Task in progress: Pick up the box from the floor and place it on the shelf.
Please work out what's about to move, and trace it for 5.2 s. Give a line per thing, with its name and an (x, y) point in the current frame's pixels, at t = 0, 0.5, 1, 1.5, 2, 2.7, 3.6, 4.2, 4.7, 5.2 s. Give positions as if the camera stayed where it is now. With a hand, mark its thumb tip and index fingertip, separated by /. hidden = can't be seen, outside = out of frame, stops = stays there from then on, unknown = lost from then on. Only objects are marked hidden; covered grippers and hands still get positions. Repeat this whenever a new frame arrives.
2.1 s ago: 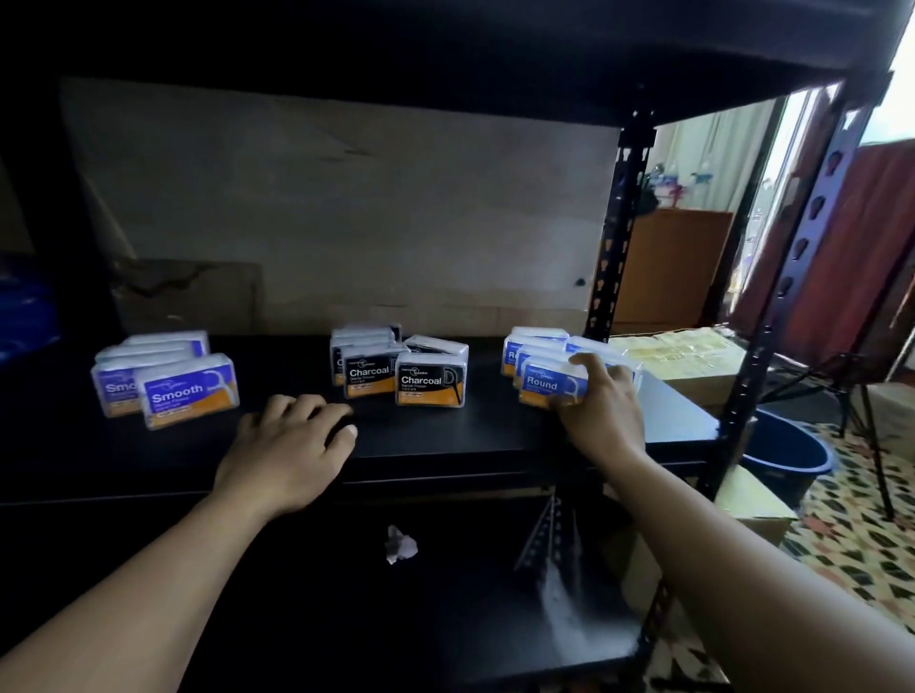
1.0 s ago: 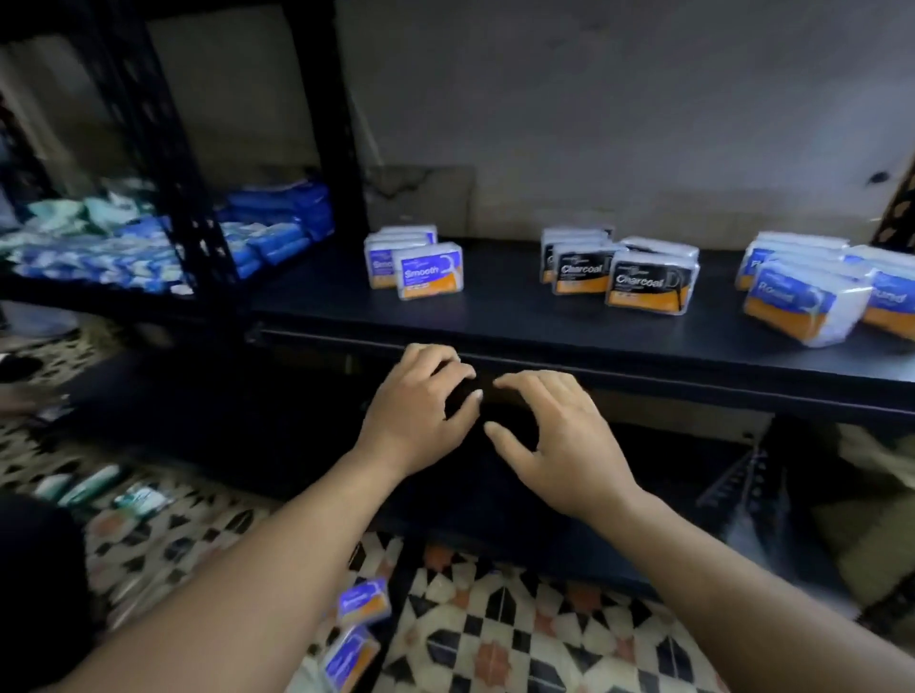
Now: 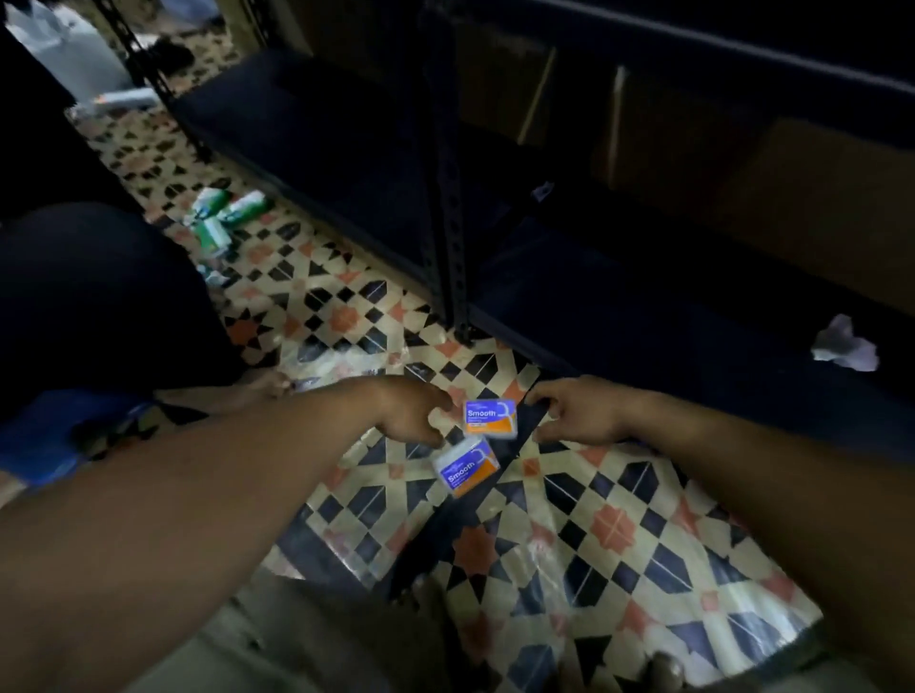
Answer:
purple Smooth floss box: (466, 466) (471, 462) (454, 451) (505, 319) outside outside outside outside outside outside
purple Smooth floss box: (489, 417) (486, 415) (501, 437) (688, 350) hidden outside hidden hidden hidden hidden
left hand: (448, 434)/(451, 401) (465, 486)/(455, 446) (448, 464)/(436, 444) (499, 345)/(491, 306) outside outside outside outside outside outside
right hand: (532, 435)/(522, 405) (495, 435)/(496, 391) (510, 455)/(514, 419) (645, 361)/(667, 281) unknown

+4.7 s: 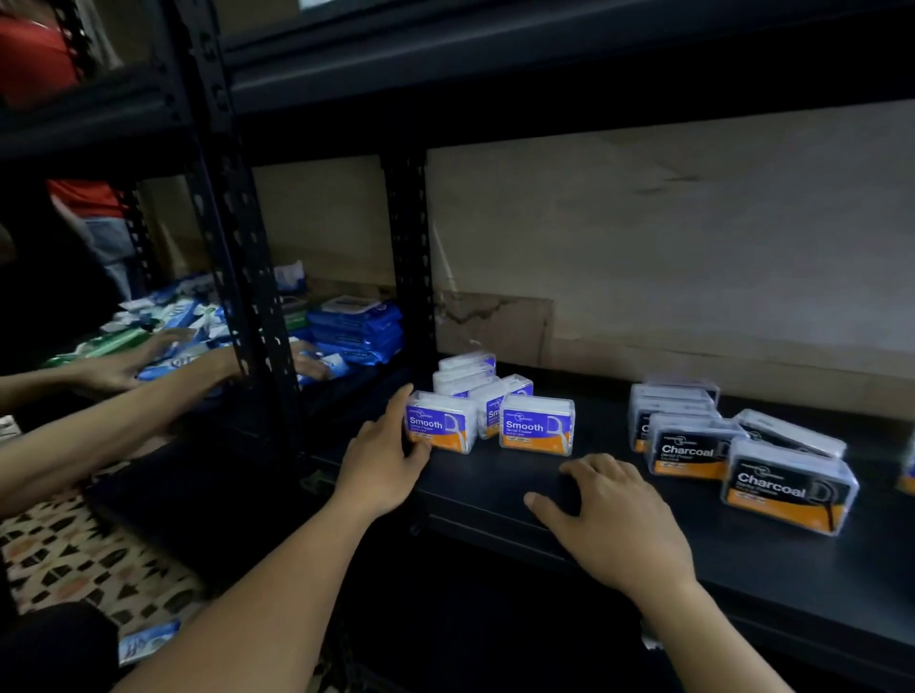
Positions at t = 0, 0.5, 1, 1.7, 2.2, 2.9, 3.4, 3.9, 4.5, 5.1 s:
purple Smooth floss box: (536, 426) (536, 426) (536, 426) (536, 426) (536, 426) (523, 435) (517, 436) stops
purple Smooth floss box: (499, 400) (499, 400) (509, 392) (505, 397) (517, 403) (514, 408) (514, 409) (516, 408) (526, 409) (526, 409)
purple Smooth floss box: (463, 387) hidden hidden hidden hidden hidden hidden hidden (476, 389) (520, 398)
left hand: (428, 436)/(404, 378) (486, 410)/(478, 370) (510, 414)/(532, 393) (494, 363)/(504, 350) (517, 385)/(529, 382) (492, 441)/(519, 382) (490, 439)/(513, 389) (490, 442)/(515, 390) (474, 377)/(468, 391) (514, 381)/(534, 380)
right hand: (529, 489)/(559, 457) (527, 491)/(556, 466) (519, 498)/(554, 471) (519, 498)/(554, 472) (519, 498)/(554, 471) (519, 496)/(555, 468) (526, 511)/(551, 464) (547, 523)/(559, 464) stops

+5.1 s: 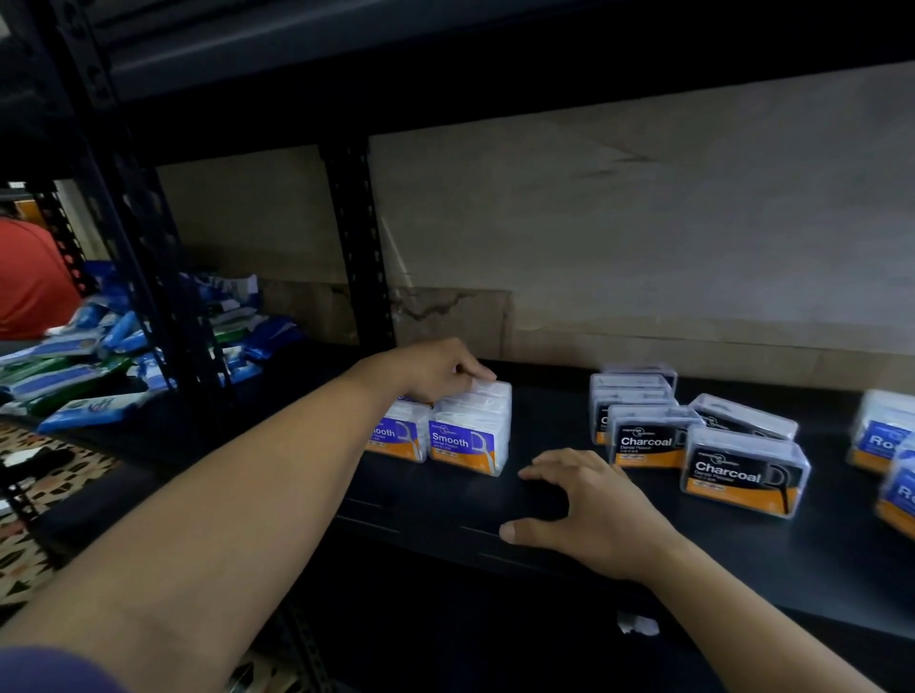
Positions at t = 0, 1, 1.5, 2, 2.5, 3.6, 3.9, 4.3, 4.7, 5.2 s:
left hand: (470, 379)/(492, 377) (491, 433)/(490, 378) (482, 446)/(488, 385) (480, 447)/(492, 379) (468, 445)/(482, 390) (476, 450)/(488, 381) (478, 452)/(490, 378) (475, 444)/(485, 391) (477, 447)/(486, 391) (409, 377)/(410, 372)

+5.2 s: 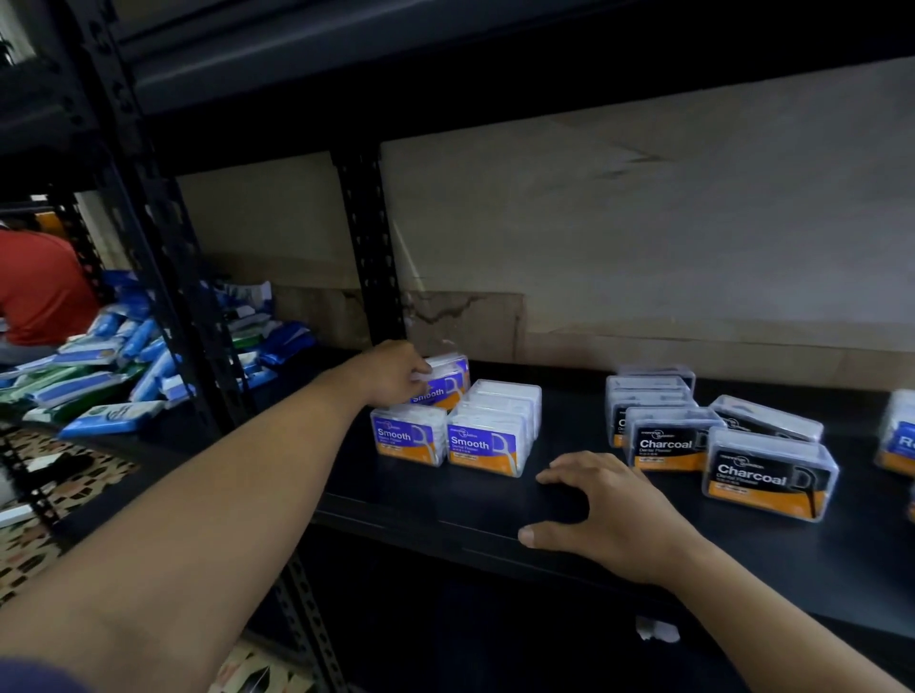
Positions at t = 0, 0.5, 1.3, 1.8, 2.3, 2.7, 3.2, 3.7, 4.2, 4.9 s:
purple Smooth floss box: (433, 386) (427, 395) (424, 396) (423, 405) (426, 405) stops
purple Smooth floss box: (448, 366) (448, 366) (448, 366) (448, 366) (448, 366) (448, 366) (442, 374) (444, 380) stops
left hand: (424, 381)/(424, 376) (409, 378)/(424, 375) (402, 406)/(418, 388) (438, 381)/(449, 377) (442, 390)/(450, 384) (431, 379)/(442, 374) (434, 367)/(442, 364) (437, 366)/(445, 365) (445, 379)/(446, 378) (446, 380)/(450, 379)

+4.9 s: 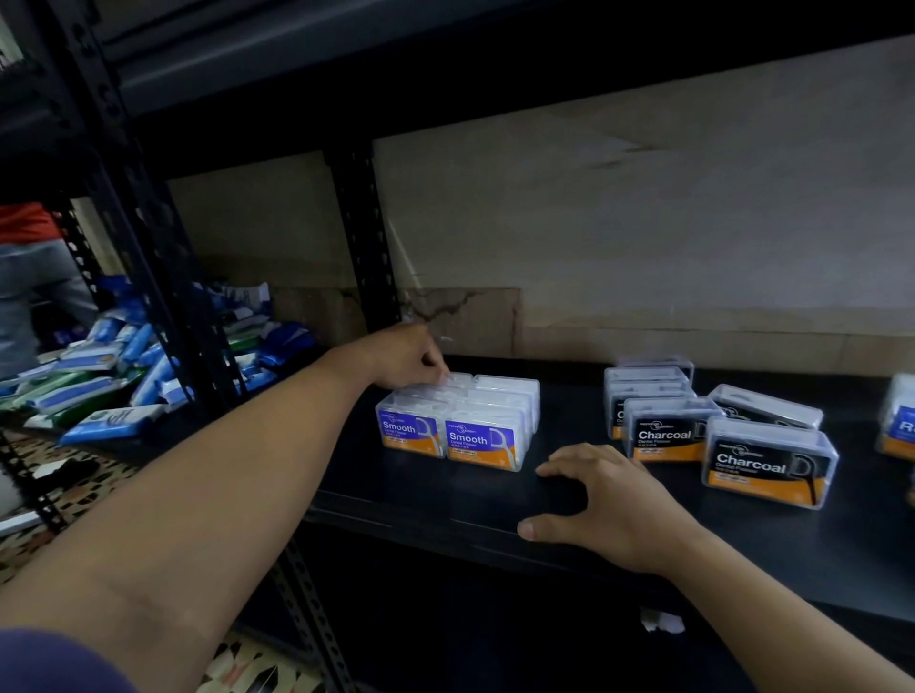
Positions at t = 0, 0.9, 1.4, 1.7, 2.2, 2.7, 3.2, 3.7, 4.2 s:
black Charcoal floss box: (669, 430) (669, 430) (669, 430) (665, 433) (651, 446) (653, 456) stops
black Charcoal floss box: (649, 393) (649, 393) (649, 393) (649, 393) (649, 393) (649, 393) (647, 401) (648, 410) (643, 413)
left hand: (443, 376)/(447, 375) (507, 404)/(511, 388) (666, 442)/(653, 385) (663, 438)/(655, 399) (644, 441)/(635, 407) (648, 454)/(639, 415) (651, 394)/(649, 378) (647, 406)/(652, 393) (635, 403)/(644, 394)
right hand: (520, 532)/(530, 462) (609, 562)/(603, 495) (739, 597)/(741, 554) stops

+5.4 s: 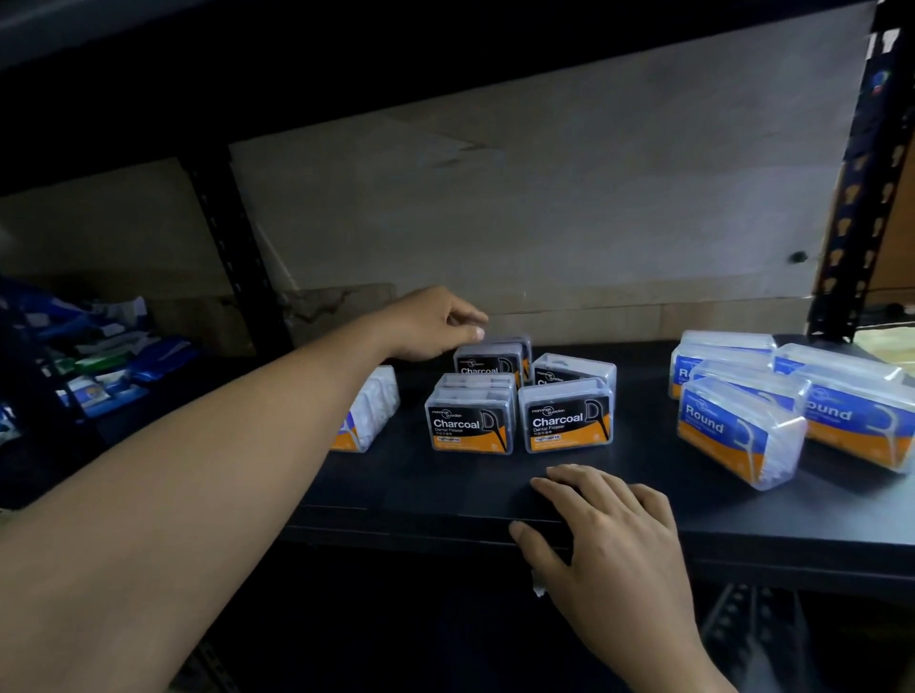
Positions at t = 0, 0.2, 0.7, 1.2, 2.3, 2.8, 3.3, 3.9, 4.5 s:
black Charcoal floss box: (508, 343) (508, 343) (508, 343) (508, 343) (514, 357) (557, 357) (578, 355) stops
left hand: (482, 334)/(486, 320) (493, 355)/(498, 340) (495, 365)/(500, 359) (490, 346)/(494, 336) (513, 352)/(522, 340) (564, 347)/(574, 338) (580, 380)/(577, 367) (577, 387)/(575, 370) (582, 380)/(584, 370)
right hand: (523, 529)/(538, 496) (522, 527)/(539, 496) (523, 530)/(541, 497) (522, 530)/(540, 497) (518, 529)/(534, 496) (519, 529)/(533, 497) (541, 523)/(556, 500) (604, 534)/(620, 506) (607, 533)/(621, 507)

